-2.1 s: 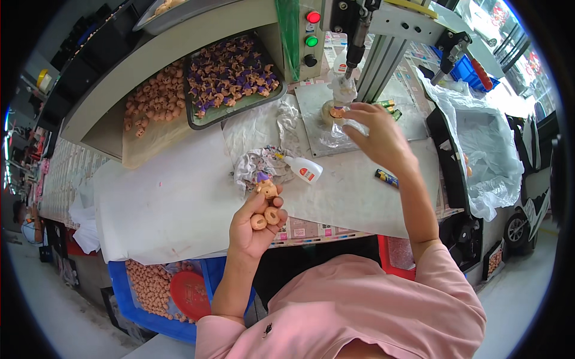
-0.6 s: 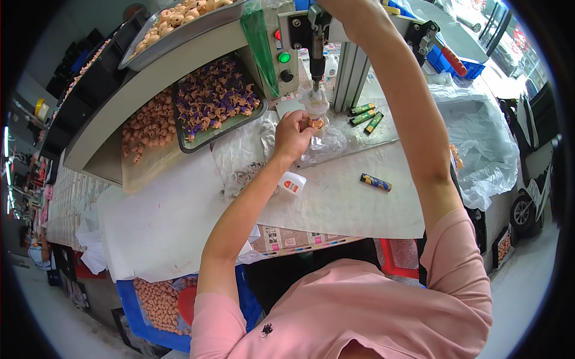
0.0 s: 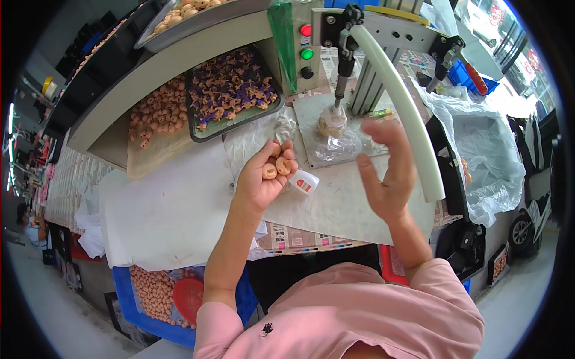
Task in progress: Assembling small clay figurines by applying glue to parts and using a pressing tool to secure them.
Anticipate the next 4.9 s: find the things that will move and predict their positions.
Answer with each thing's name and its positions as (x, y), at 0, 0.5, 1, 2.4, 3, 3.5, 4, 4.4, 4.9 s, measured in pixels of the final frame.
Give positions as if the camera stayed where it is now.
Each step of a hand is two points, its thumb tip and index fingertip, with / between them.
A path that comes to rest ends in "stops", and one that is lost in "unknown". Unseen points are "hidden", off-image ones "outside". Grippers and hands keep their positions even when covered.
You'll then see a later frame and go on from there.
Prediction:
white glue bottle with yellow nozzle: (304, 182) (312, 181) (335, 198) (337, 204) (342, 203) (338, 190) (303, 178) stops
peach figurine head: (276, 151) (256, 194) (283, 198) (287, 197) (289, 196) (280, 200) (239, 217) (222, 225) (228, 237)
peach figurine head: (283, 166) (262, 213) (284, 220) (287, 219) (287, 218) (280, 222) (241, 236) (229, 246) (235, 259)
peach figurine head: (269, 171) (253, 222) (273, 226) (276, 225) (277, 224) (270, 228) (232, 244) (221, 254) (225, 267)
left hand: (274, 143)/(279, 142) (239, 194)/(250, 183) (276, 205)/(278, 190) (282, 206)/(281, 191) (284, 205)/(283, 190) (276, 209)/(274, 192) (238, 228)/(233, 209) (215, 233)/(218, 216) (219, 244)/(222, 227)
right hand: (356, 161)/(372, 125) (299, 198)/(305, 176) (312, 210)/(324, 190) (313, 213)/(325, 195) (318, 210)/(330, 192) (315, 200)/(326, 185) (279, 188)/(283, 177) (239, 113)/(235, 106) (245, 110)/(243, 110)

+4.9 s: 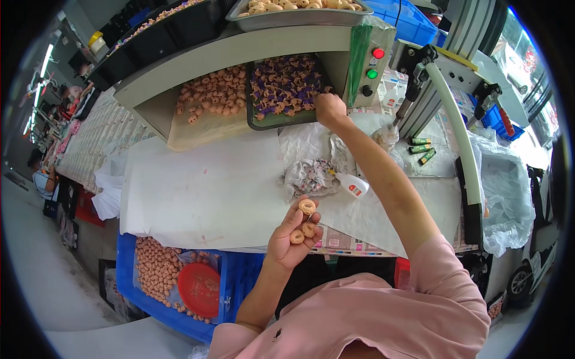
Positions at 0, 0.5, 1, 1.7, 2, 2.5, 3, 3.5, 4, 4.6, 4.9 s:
long white press lever: (461, 126) (461, 126) (461, 126) (461, 126) (461, 126) (461, 126) (461, 126) (456, 80) hidden hidden hidden
purple and peach figurine: hidden hidden hidden hidden hidden hidden hidden hidden (400, 134) (497, 170) hidden
peach figurine head: (307, 207) (318, 195) (317, 186) (300, 205) (316, 210) (342, 208) (354, 205) (366, 197) (349, 185) (376, 157) (404, 136)
peach figurine head: (309, 230) (318, 215) (317, 205) (300, 222) (314, 228) hidden hidden hidden hidden hidden hidden
peach figurine head: (296, 237) (308, 222) (309, 213) (292, 231) (305, 235) (320, 231) (336, 226) (352, 221) (338, 212) hidden hidden
purple figurine body: hidden (329, 120) (339, 175) (333, 197) (330, 208) (351, 205) (363, 201) (366, 186) (343, 175) (371, 148) (401, 128)
left hand: (297, 212)/(302, 197) (311, 198)/(314, 185) (312, 191)/(314, 179) (293, 209)/(296, 197) (310, 215)/(314, 201) (340, 212)/(340, 200) (350, 205)/(352, 202) (359, 197)/(362, 191) (345, 189)/(346, 179) (375, 157)/(376, 153) (407, 138)/(402, 136)
right hand: (322, 106)/(318, 106) (334, 116)/(332, 116) (343, 180)/(339, 172) (327, 204)/(323, 197) (340, 209)/(333, 203) (357, 206)/(353, 199) (368, 198)/(362, 192) (472, 63)/(471, 40) (415, 138)/(418, 134) (496, 171)/(500, 168) (501, 178)/(506, 172)

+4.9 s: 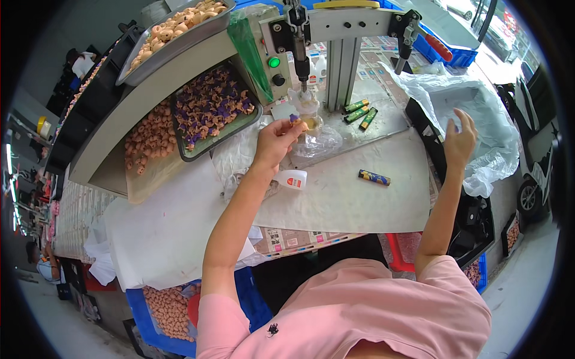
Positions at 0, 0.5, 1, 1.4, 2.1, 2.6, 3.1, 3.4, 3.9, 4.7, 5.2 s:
white glue bottle with yellow nozzle: (292, 180) (292, 180) (292, 180) (292, 180) (291, 181) (307, 186) (314, 204) (309, 206) (312, 209) (306, 210) (305, 210)
long white press lever: hidden outside outside (362, 94) (352, 92) stops
peach figurine head: (300, 126) (314, 124) (317, 123) hidden hidden hidden hidden hidden hidden hidden hidden
peach figurine head: hidden hidden hidden hidden (248, 212) (251, 215) (258, 212) (260, 212) stops
peach figurine head: hidden hidden hidden hidden (244, 237) (249, 242) (255, 239) (256, 239) hidden hidden hidden
left hand: (303, 126)/(300, 126) (315, 127)/(307, 122) (317, 128)/(307, 122) (284, 137)/(281, 120) (242, 213)/(245, 198) (249, 220)/(248, 206) (256, 219)/(255, 206) (259, 218)/(258, 205) (262, 219)/(258, 207) stops
right hand: (457, 121)/(462, 111) (343, 90)/(339, 77) outside (323, 104)/(324, 92) (279, 199)/(279, 177) (288, 201)/(290, 183) (284, 219)/(292, 202) (282, 221)/(289, 201) (288, 220)/(294, 202) stops

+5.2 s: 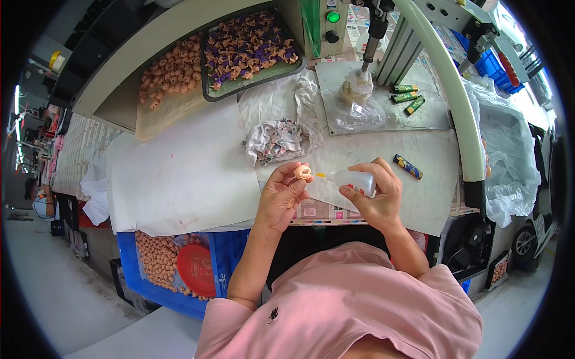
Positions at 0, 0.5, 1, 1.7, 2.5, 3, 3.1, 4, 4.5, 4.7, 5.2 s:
white glue bottle with yellow nozzle: (355, 182) (336, 155) (324, 146) stops
peach figurine head: hidden hidden hidden hidden hidden hidden hidden (368, 85) (371, 87) (471, 89) hidden
peach figurine head: (303, 172) (287, 176) (247, 186) (220, 205) (269, 186) (280, 188) (284, 185) (309, 167) (302, 140) (299, 111) (364, 83)
peach figurine head: hidden (276, 207) (239, 218) (215, 238) hidden hidden hidden hidden (284, 174) hidden hidden
purple figurine body: hidden hidden hidden hidden (274, 183) (288, 186) (292, 183) (310, 154) (297, 128) (292, 99) hidden
left hand: (302, 181)/(299, 164) (280, 180)/(286, 167) (235, 191)/(249, 179) (211, 211)/(220, 193) (266, 191)/(269, 177) (282, 196)/(279, 182) (285, 192)/(281, 179) (300, 175)/(299, 160) (298, 140)/(301, 129) (299, 112)/(302, 106) (370, 86)/(362, 78)
right hand: (341, 189)/(353, 171) (323, 162)/(336, 150) (282, 131)/(283, 119) (223, 81)/(219, 75) (280, 180)/(273, 170) (292, 182)/(286, 176) (295, 180)/(290, 174) unknown

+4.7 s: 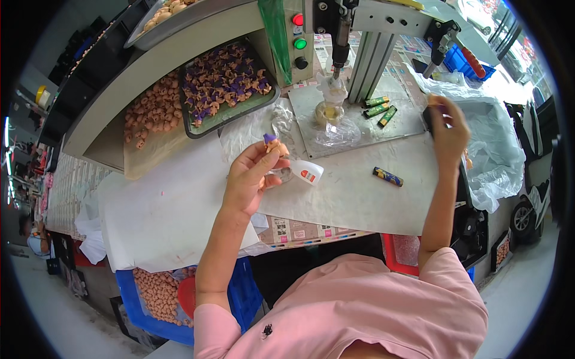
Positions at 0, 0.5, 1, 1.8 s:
peach figurine head: (277, 149) (336, 110) (343, 111) hidden
left hand: (277, 151)/(279, 144) (341, 112)/(333, 105) (346, 116)/(338, 105) (269, 139)/(275, 133)
right hand: (436, 109)/(439, 100) (473, 143)/(477, 137) outside (371, 138)/(391, 95)

